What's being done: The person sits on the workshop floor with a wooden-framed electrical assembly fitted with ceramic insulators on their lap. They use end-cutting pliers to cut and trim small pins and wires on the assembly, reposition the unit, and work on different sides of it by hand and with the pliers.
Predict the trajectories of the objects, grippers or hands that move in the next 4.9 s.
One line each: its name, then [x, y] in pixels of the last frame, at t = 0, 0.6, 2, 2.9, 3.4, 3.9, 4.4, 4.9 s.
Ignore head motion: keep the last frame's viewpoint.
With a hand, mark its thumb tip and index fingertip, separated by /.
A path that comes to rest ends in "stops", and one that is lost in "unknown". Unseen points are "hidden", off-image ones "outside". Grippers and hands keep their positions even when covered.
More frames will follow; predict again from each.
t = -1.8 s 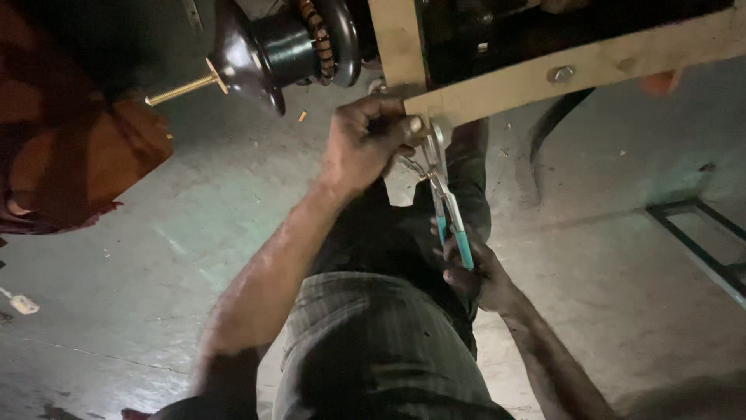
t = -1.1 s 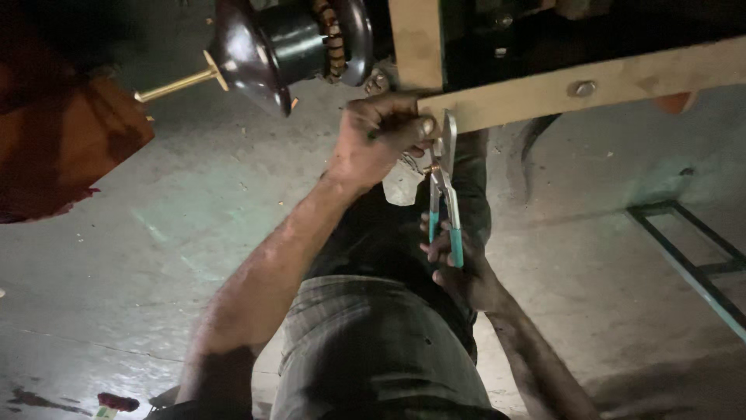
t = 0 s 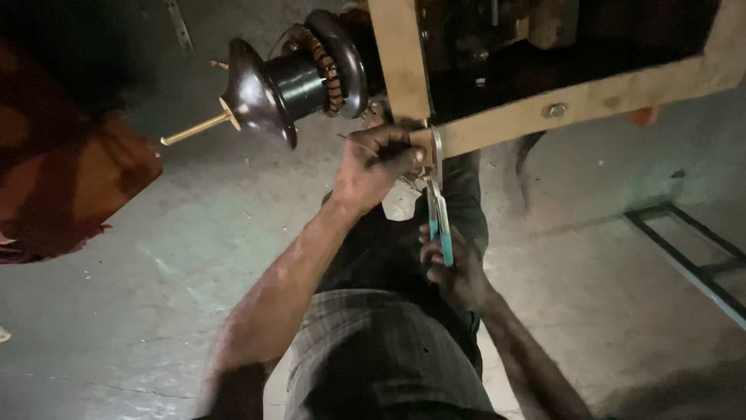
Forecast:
tin snips with teal handles: [437, 196] [437, 178] [346, 223] [340, 189] [331, 200] [321, 189] [321, 187] [315, 195]
short tan cork gasket strip: [555, 111] [556, 114] [556, 114] [556, 114] [556, 114] [533, 126] [509, 141] [505, 142]
left hand: [418, 154]/[422, 140] [390, 155]/[391, 141] [391, 145]/[367, 169] [410, 166]/[397, 184] [405, 159]/[456, 94] [431, 141]/[432, 129] [424, 143]/[426, 139] [417, 149]/[418, 146]
right hand: [431, 268]/[430, 250] [452, 253]/[447, 249] [371, 188]/[386, 178] [252, 228]/[253, 210] [258, 232]/[276, 210] [247, 232]/[259, 208] [229, 230]/[240, 206] [230, 241]/[245, 211]

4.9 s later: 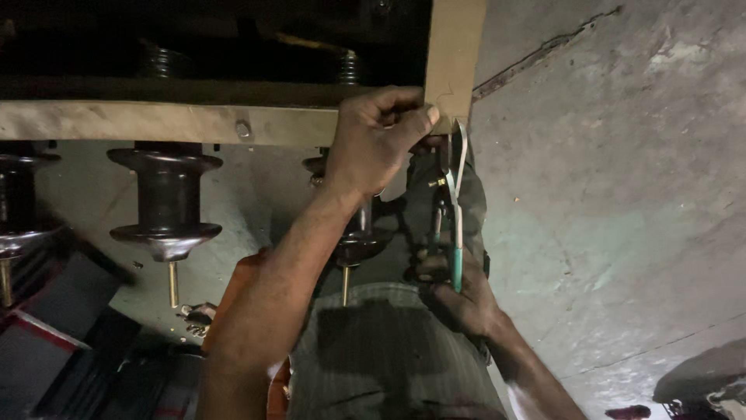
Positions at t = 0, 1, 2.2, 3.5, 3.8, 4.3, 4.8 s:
tin snips with teal handles: [451, 202] [444, 200] [425, 200] [407, 204] [401, 201] [394, 197] [396, 191]
short tan cork gasket strip: [457, 18] outside outside outside outside outside outside
left hand: [432, 114]/[436, 102] [426, 117]/[429, 103] [423, 115]/[424, 100] [418, 120]/[421, 111] [416, 118]/[420, 110] [410, 114]/[411, 107] [407, 110]/[408, 105]
right hand: [442, 292]/[426, 267] [433, 274]/[427, 271] [409, 291]/[399, 276] [370, 299]/[368, 295] [365, 297]/[363, 291] [359, 289]/[358, 289] [366, 275]/[365, 279]

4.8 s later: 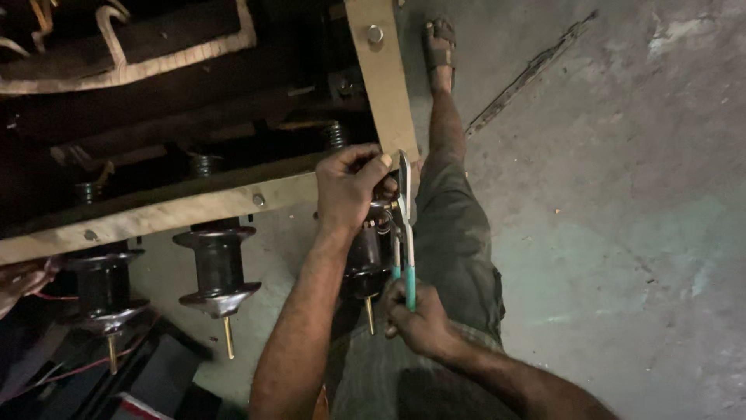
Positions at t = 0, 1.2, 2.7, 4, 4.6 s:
tin snips with teal handles: [404, 226] [519, 181] [546, 108] [529, 112] [561, 79]
short tan cork gasket strip: [374, 36] [394, 52] [391, 12] [390, 16] [386, 9]
left hand: [385, 158]/[387, 154] [412, 181]/[407, 162] [425, 158]/[417, 151] [416, 158]/[412, 144] [430, 148]/[417, 132]
right hand: [393, 308]/[392, 312] [619, 217]/[598, 214] [660, 118]/[589, 131] [598, 119]/[575, 118] [652, 101]/[617, 101]

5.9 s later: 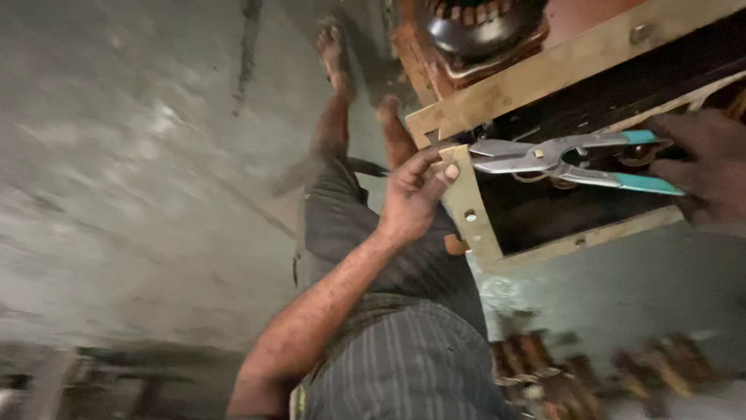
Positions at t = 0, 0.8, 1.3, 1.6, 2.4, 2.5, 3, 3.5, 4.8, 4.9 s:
tin snips with teal handles: [565, 161] [605, 134] [595, 137] [591, 141] [606, 149] [607, 146] [592, 132] [574, 118] [506, 246] [498, 241]
short tan cork gasket strip: [471, 212] [470, 217] [462, 220] [461, 222] [464, 219] [463, 219] [470, 216] [469, 210] [484, 199] [484, 199]
left hand: [453, 173]/[454, 155] [464, 176]/[462, 148] [455, 179]/[455, 149] [453, 179]/[454, 150] [458, 177]/[462, 148] [458, 177]/[462, 147] [463, 170]/[471, 144] [468, 153]/[469, 133] [444, 113]/[435, 61] [445, 111]/[446, 71]
right hand: [684, 207]/[655, 172] outside/[707, 106] outside/[687, 107] outside/[687, 113] [717, 147]/[714, 130] outside/[712, 119] outside/[721, 107] [745, 118]/[709, 83] [457, 299]/[457, 296] [450, 294]/[449, 292]

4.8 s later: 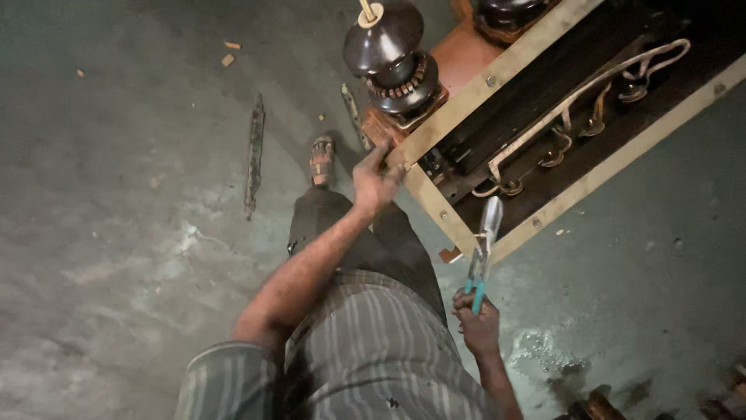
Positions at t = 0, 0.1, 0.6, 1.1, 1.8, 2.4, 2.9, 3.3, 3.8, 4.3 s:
tin snips with teal handles: [483, 253] [476, 252] [477, 249] [475, 276] [488, 247] [312, 88] outside outside outside outside
left hand: [403, 165]/[388, 137] [403, 164]/[397, 142] [409, 164]/[400, 131] [419, 161]/[402, 127] [395, 163]/[372, 139] [329, 126]/[323, 87] outside outside outside unknown
right hand: [461, 308]/[460, 306] [454, 307]/[453, 305] [447, 299]/[446, 293] [437, 315]/[435, 312] [460, 299]/[458, 294] [302, 192]/[298, 173] [315, 12]/[307, 14] outside outside outside

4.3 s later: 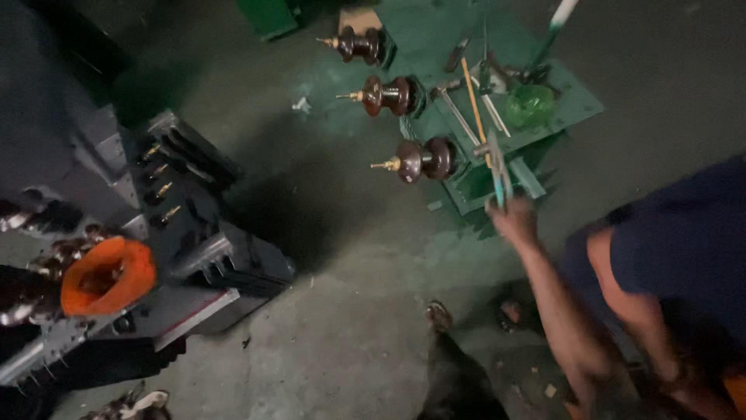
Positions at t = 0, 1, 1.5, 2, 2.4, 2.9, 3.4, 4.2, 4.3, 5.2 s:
left hand: [267, 345]/[256, 332] [394, 399]/[386, 388] outside outside outside outside outside outside outside outside
right hand: [484, 204]/[493, 211] outside outside outside outside outside outside outside outside outside

